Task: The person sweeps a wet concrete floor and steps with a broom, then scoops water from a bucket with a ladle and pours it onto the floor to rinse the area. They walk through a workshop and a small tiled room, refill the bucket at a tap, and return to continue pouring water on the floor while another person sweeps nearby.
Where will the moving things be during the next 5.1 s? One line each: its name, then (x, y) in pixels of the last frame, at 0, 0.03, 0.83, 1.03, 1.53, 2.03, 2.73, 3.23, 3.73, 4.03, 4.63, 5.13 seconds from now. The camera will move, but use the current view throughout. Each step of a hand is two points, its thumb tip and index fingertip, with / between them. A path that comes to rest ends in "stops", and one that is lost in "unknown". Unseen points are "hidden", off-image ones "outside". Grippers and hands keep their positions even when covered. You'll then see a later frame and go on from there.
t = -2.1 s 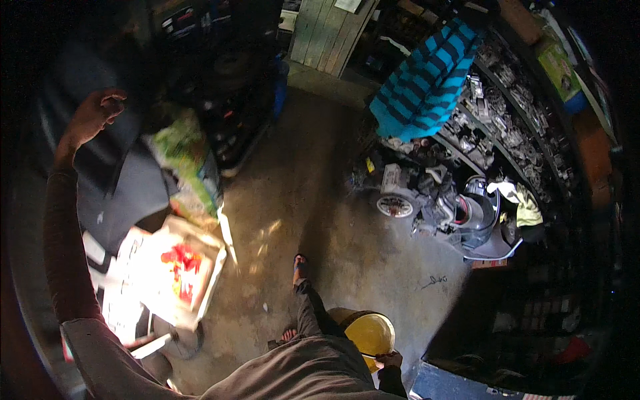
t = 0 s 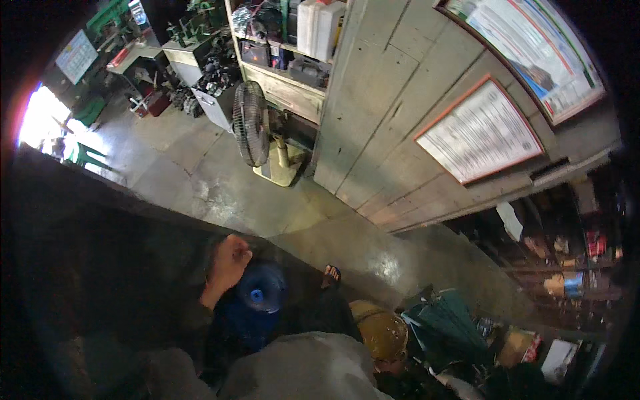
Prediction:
yellow plastic bucket: (379, 333) (379, 329) (322, 219) (297, 209) (261, 196) (228, 183) (159, 174) (118, 138) (97, 114) (89, 110) (72, 114) (60, 124)
left hand: (251, 250)/(248, 245) (247, 250)/(243, 247) (237, 246)/(214, 239) (260, 259)/(246, 258) (245, 207)/(259, 194) (208, 188)/(218, 180) (146, 174)/(152, 170) (109, 133)/(114, 133) (93, 108)/(97, 107) (84, 103)/(87, 102) (69, 110)/(70, 109) (59, 120)/(61, 119)
right hand: (397, 353)/(393, 356) (398, 346)/(394, 350) (335, 220)/(339, 226) (305, 211)/(310, 213) (257, 208)/(260, 214) (219, 195)/(223, 203) (149, 179)/(153, 185) (113, 143)/(114, 146) (94, 113)/(95, 118) (90, 105)/(89, 113) (74, 112)/(73, 118) (61, 122)/(60, 123)

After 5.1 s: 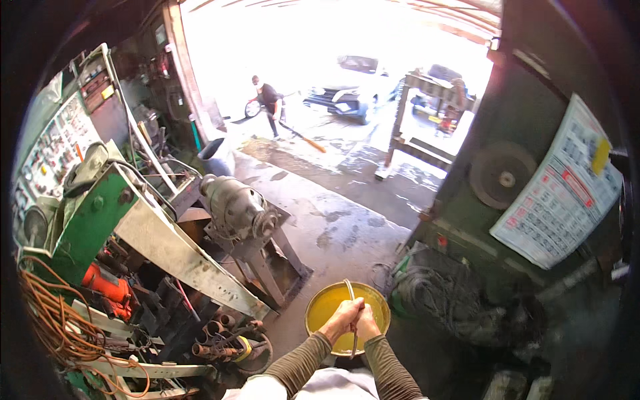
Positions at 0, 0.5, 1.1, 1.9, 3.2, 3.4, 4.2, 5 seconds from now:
yellow plastic bucket: (348, 317) (346, 212) (351, 175) (354, 179) (392, 182) (402, 182) (384, 173) (344, 169)
left hand: (362, 301)/(365, 311) (353, 201)/(355, 205) (352, 170)/(353, 172) (341, 195)/(335, 197) (393, 174)/(385, 170) (404, 174)/(396, 170) (370, 177)/(367, 183) (334, 183)/(336, 186)
right hand: (359, 302)/(351, 312) (346, 207)/(344, 211) (347, 181)/(347, 184) (353, 167)/(354, 173) (394, 202)/(392, 207) (403, 200)/(400, 205) (396, 171)/(395, 173) (339, 160)/(343, 162)

